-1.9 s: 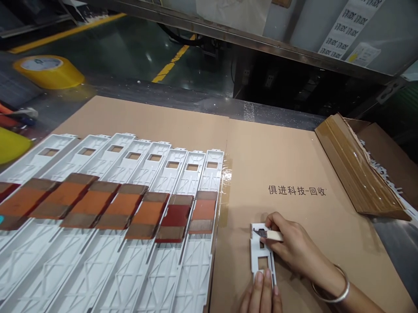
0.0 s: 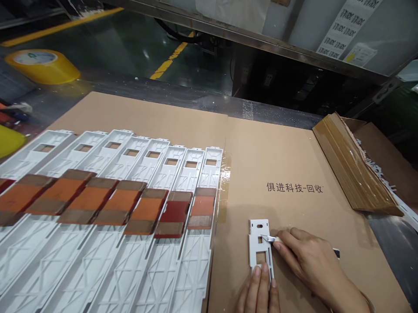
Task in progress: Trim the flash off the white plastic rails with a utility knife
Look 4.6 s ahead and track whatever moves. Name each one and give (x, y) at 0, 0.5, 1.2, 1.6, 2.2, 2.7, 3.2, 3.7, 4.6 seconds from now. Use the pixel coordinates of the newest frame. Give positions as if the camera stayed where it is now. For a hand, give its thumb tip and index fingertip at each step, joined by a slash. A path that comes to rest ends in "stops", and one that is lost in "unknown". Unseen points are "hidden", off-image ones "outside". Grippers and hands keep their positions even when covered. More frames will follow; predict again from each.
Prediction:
utility knife: (291, 243) (291, 243) (289, 242) (290, 241) (290, 240) (292, 236) (284, 207) (286, 216) (275, 285)
left hand: (267, 294)/(277, 284) (265, 290)/(277, 284) (272, 302)/(276, 283) (272, 303)/(276, 284) (267, 287)/(276, 282) (275, 310)/(276, 282) outside/(275, 282) stops
right hand: (279, 241)/(279, 246) (278, 241)/(278, 244) (278, 239)/(279, 245) (278, 239)/(281, 248) (276, 239)/(281, 246) (276, 235)/(283, 242) (273, 221)/(280, 222) (277, 226)/(279, 225) (278, 272)/(247, 262)

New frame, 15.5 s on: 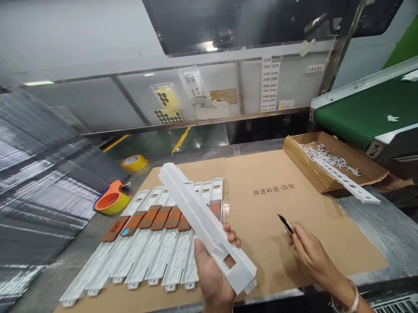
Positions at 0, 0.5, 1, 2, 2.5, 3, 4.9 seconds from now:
utility knife: (289, 227) (267, 293) (264, 294) (262, 296) (268, 283) (274, 271) (320, 254)
long white plastic rail with square window: (206, 226) (205, 230) (211, 230) (215, 230) (212, 223) hidden (235, 220)
left hand: (202, 234)/(222, 226) (199, 236)/(216, 241) (205, 232)/(225, 245) (211, 231)/(227, 247) (215, 235)/(219, 219) unknown
right hand: (295, 235)/(284, 230) (265, 290)/outside (263, 291)/outside (263, 293)/outside unknown

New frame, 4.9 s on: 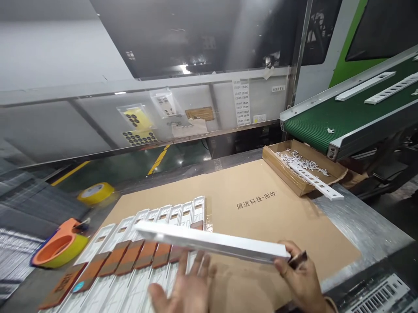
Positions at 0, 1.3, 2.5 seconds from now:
utility knife: (298, 260) (255, 303) (271, 286)
long white plastic rail with square window: (214, 243) (203, 245) (187, 251)
left hand: (151, 297)/(192, 253) (220, 247)/(212, 246) (203, 252)/(190, 242)
right hand: (273, 260)/(269, 258) (258, 305)/outside (272, 298)/(261, 285)

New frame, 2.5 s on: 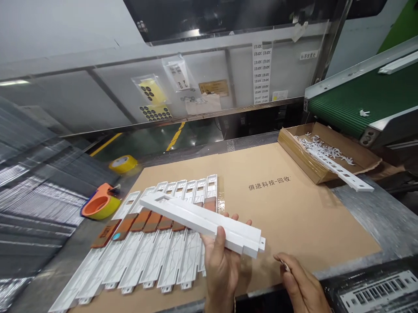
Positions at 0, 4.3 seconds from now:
utility knife: (283, 264) (268, 196)
right hand: (285, 275)/(273, 262) (259, 197)/(268, 203)

